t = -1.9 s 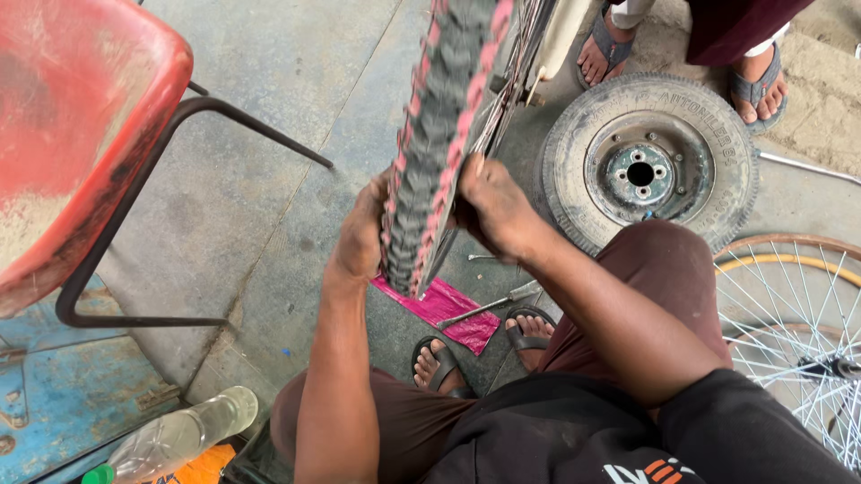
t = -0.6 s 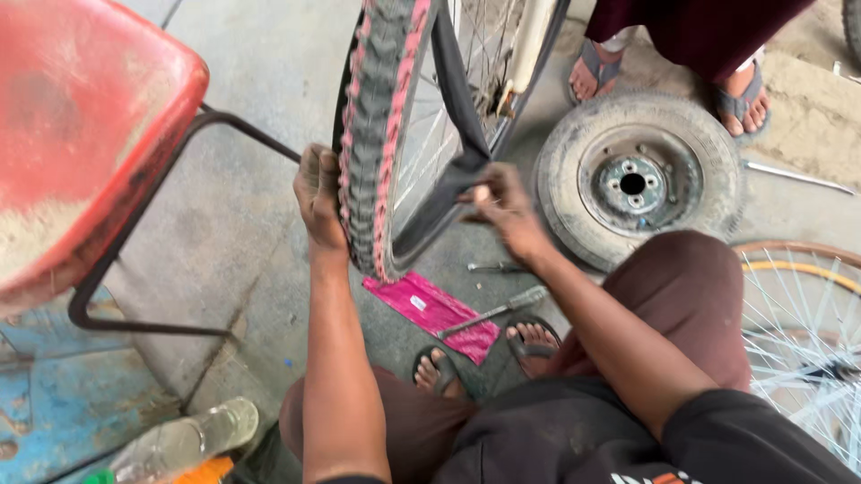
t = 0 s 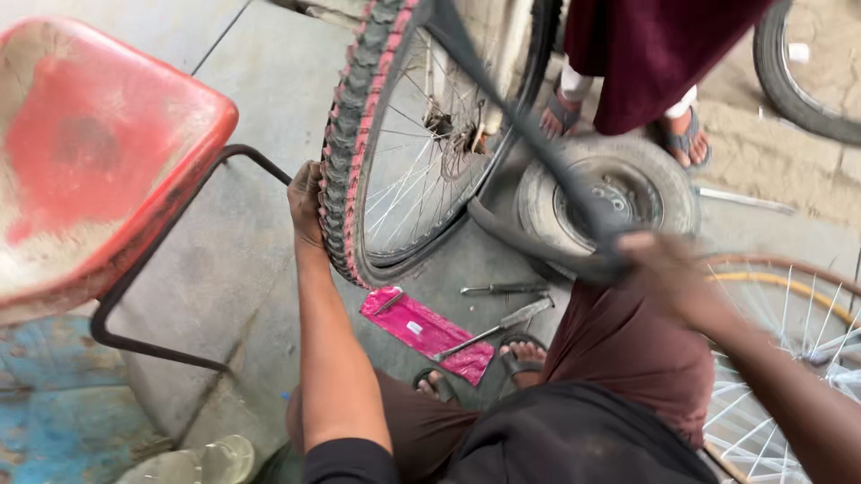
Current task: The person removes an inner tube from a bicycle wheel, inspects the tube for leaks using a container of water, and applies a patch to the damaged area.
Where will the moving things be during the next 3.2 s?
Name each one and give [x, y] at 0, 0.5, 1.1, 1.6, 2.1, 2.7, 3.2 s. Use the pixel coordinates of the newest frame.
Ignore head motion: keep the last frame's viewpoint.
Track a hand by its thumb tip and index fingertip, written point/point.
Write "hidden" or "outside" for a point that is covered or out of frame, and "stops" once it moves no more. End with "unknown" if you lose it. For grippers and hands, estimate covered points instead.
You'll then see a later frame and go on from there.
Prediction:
bicycle wheel with black and pink tire: [417, 128] [437, 120] [430, 131] [428, 128] [434, 122] [417, 133] [437, 132]
black rubber inner tube: [572, 202] [419, 207] stops
left hand: [316, 166]/[324, 180] [400, 270]/[334, 231] [406, 281]/[390, 275] [393, 285]/[371, 280] [378, 146]/[335, 138] [365, 247]/[318, 244] [394, 120]/[336, 104]
right hand: [624, 266]/[612, 255] [520, 126]/[520, 126] [522, 103]/[507, 120] [511, 106]/[506, 131] [499, 112]/[500, 146] [504, 105]/[494, 120] [517, 116]/[510, 125]

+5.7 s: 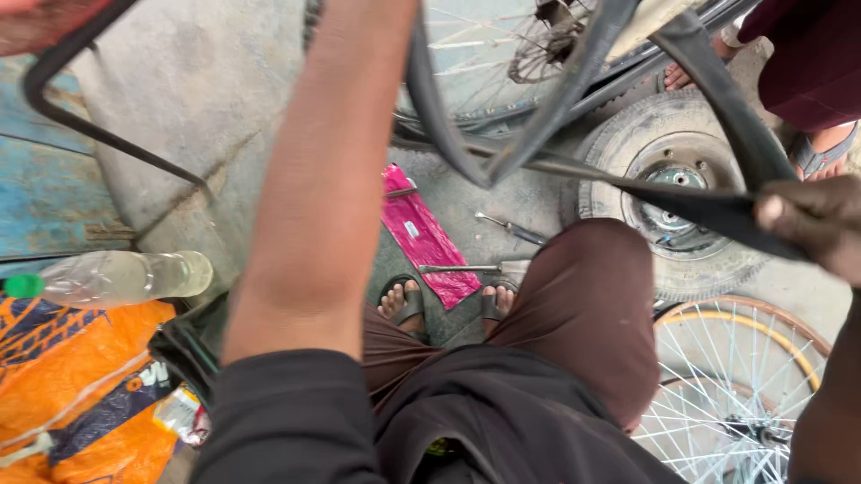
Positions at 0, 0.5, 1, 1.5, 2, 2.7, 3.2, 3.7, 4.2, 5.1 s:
bicycle wheel with black and pink tire: hidden hidden [528, 51] [517, 59] [515, 67] [514, 53] [516, 49] [520, 50] [513, 44] outside
black rubber inner tube: [659, 195] [546, 154] [562, 118] stops
right hand: [743, 210]/[748, 234] [604, 194]/[604, 181] [413, 150]/[413, 119] [404, 127]/[399, 114] [410, 125]/[409, 124] [413, 128]/[413, 98] [410, 128]/[416, 95] [407, 125]/[411, 101] [415, 124]/[426, 87] [415, 121]/[418, 86]

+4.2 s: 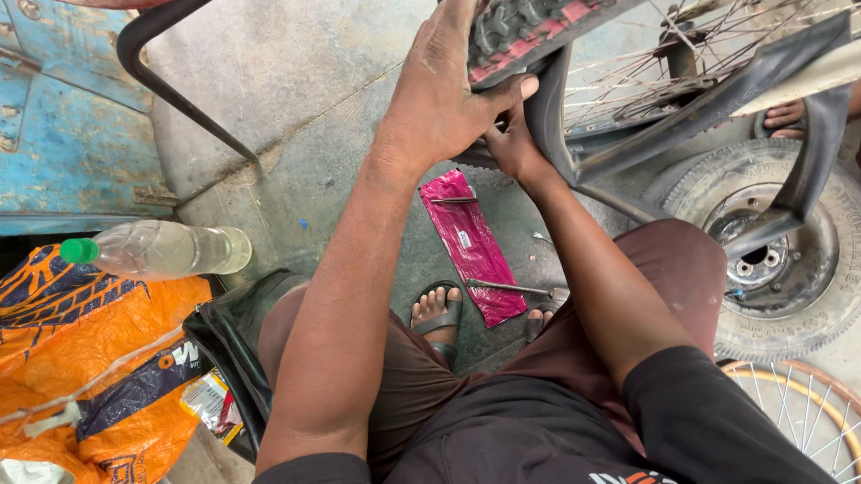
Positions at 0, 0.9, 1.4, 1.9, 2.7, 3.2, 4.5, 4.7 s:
bicycle wheel with black and pink tire: [612, 60] [684, 4] [681, 11] [695, 17] [699, 29] [662, 22] [650, 21] [623, 34]
left hand: [534, 90]/outside [543, 96]/outside [541, 96]/[504, 5] [545, 90]/outside [527, 94]/[495, 13] [528, 86]/outside [480, 122]/[417, 17] [456, 150]/[413, 97]
right hand: [475, 122]/[494, 85] [475, 119]/[484, 82] [467, 127]/[483, 93] [465, 138]/[483, 101] [468, 124]/[516, 45] [467, 118]/[484, 73] [477, 145]/[487, 111] [465, 164]/[475, 113]

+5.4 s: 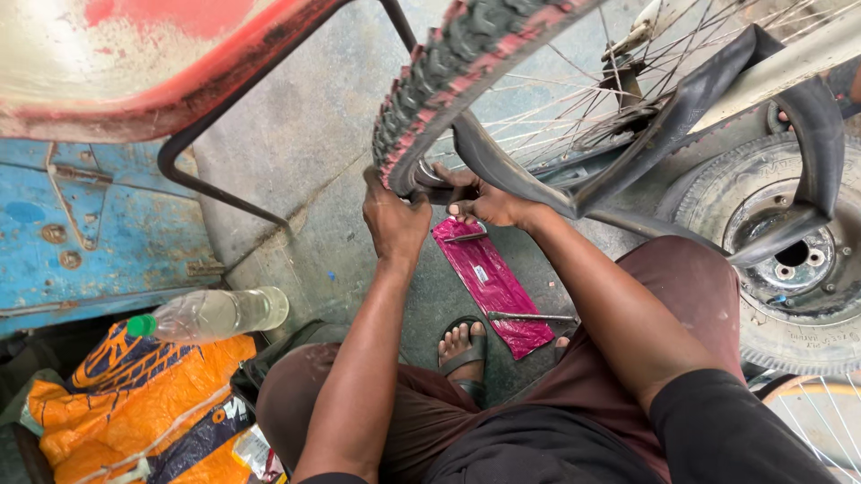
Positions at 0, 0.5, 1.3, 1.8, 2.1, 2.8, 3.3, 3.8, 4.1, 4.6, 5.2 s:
bicycle wheel with black and pink tire: [558, 81] [546, 87] [526, 96] [518, 96] [520, 95] [526, 99] [530, 112] [547, 126] [544, 115] [540, 108] [540, 105]
black rubber inner tube: [619, 175] [619, 175] [619, 175] [619, 175] [619, 175] [649, 217] [617, 227] [598, 267] [603, 256] [628, 258] [616, 228]
left hand: [420, 190]/[384, 168] [425, 183]/[392, 154] [402, 193]/[352, 185] [402, 189]/[350, 167] [399, 189]/[355, 161] [427, 206]/[380, 206] [421, 203]/[393, 229] [429, 163]/[360, 133] [434, 170]/[353, 161] [410, 201]/[368, 174] [410, 203]/[388, 182]
right hand: [453, 210]/[438, 167] [464, 204]/[435, 168] [450, 209]/[435, 185] [464, 193]/[468, 179] [466, 191]/[467, 176] [475, 218]/[466, 185] [503, 220]/[515, 193] [488, 335]/[488, 325] [531, 287]/[543, 262] [420, 258]/[418, 201] [423, 238]/[407, 203]

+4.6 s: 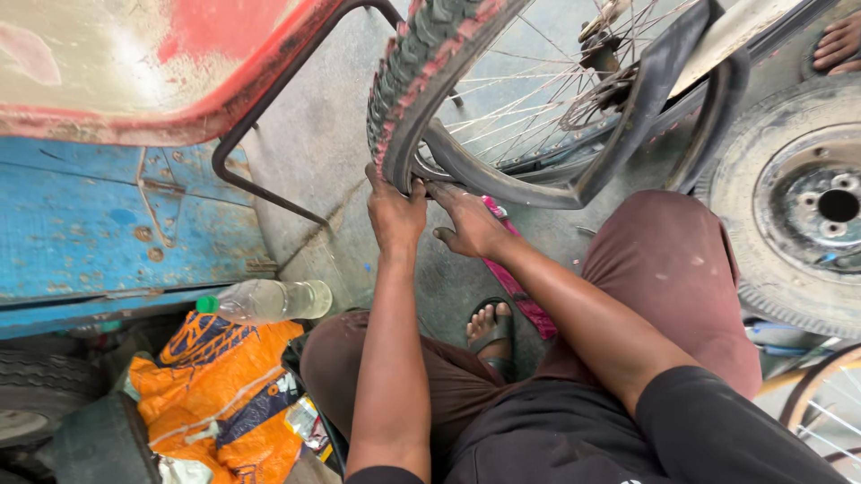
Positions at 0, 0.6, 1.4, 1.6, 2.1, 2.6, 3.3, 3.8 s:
bicycle wheel with black and pink tire: [525, 81] [533, 75] [572, 50] [561, 56] [549, 74] [557, 60] [551, 39] [598, 18]
black rubber inner tube: [585, 188] [580, 183] [608, 211] [630, 242] [592, 228] [587, 225] [579, 204] [582, 208]
left hand: [418, 180]/[379, 160] [421, 184]/[400, 169] [387, 129]/[385, 108] [388, 124]/[359, 105] [437, 146]/[374, 137] [421, 157]/[382, 127] [423, 158]/[369, 121] [443, 167]/[393, 135]
right hand: [435, 234]/[428, 182] [439, 218]/[423, 188] [468, 204]/[480, 195] [517, 295]/[515, 271] [454, 234]/[457, 175] [438, 242]/[443, 173] [436, 214]/[430, 169] [443, 206]/[439, 185]

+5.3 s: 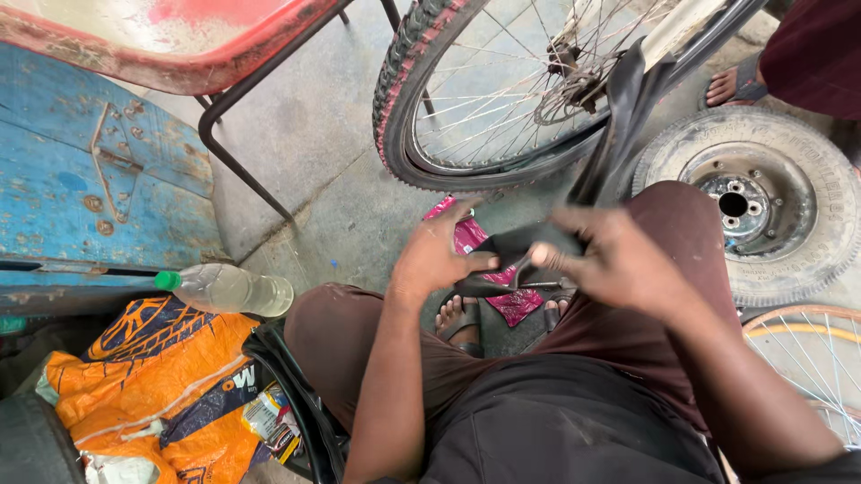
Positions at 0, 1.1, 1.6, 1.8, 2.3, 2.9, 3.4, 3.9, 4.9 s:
black rubber inner tube: [538, 242] [482, 255] [483, 258] [481, 257] [483, 253] [481, 255] [521, 252] [511, 209] [533, 249]
left hand: [496, 266]/[479, 192] [385, 189]/[427, 190] [441, 196]/[447, 199] [435, 190]/[446, 196] [420, 182]/[444, 187] [434, 179]/[443, 176] [531, 237]/[549, 235] [527, 230]/[515, 208] [542, 281]/[511, 245]
right hand: [533, 257]/[545, 236] [498, 290]/[533, 281] [510, 289]/[541, 284] [507, 292]/[545, 293] [534, 259]/[551, 290] [532, 254]/[521, 279] [541, 232]/[520, 235] [545, 247]/[539, 230] [528, 294]/[526, 299]

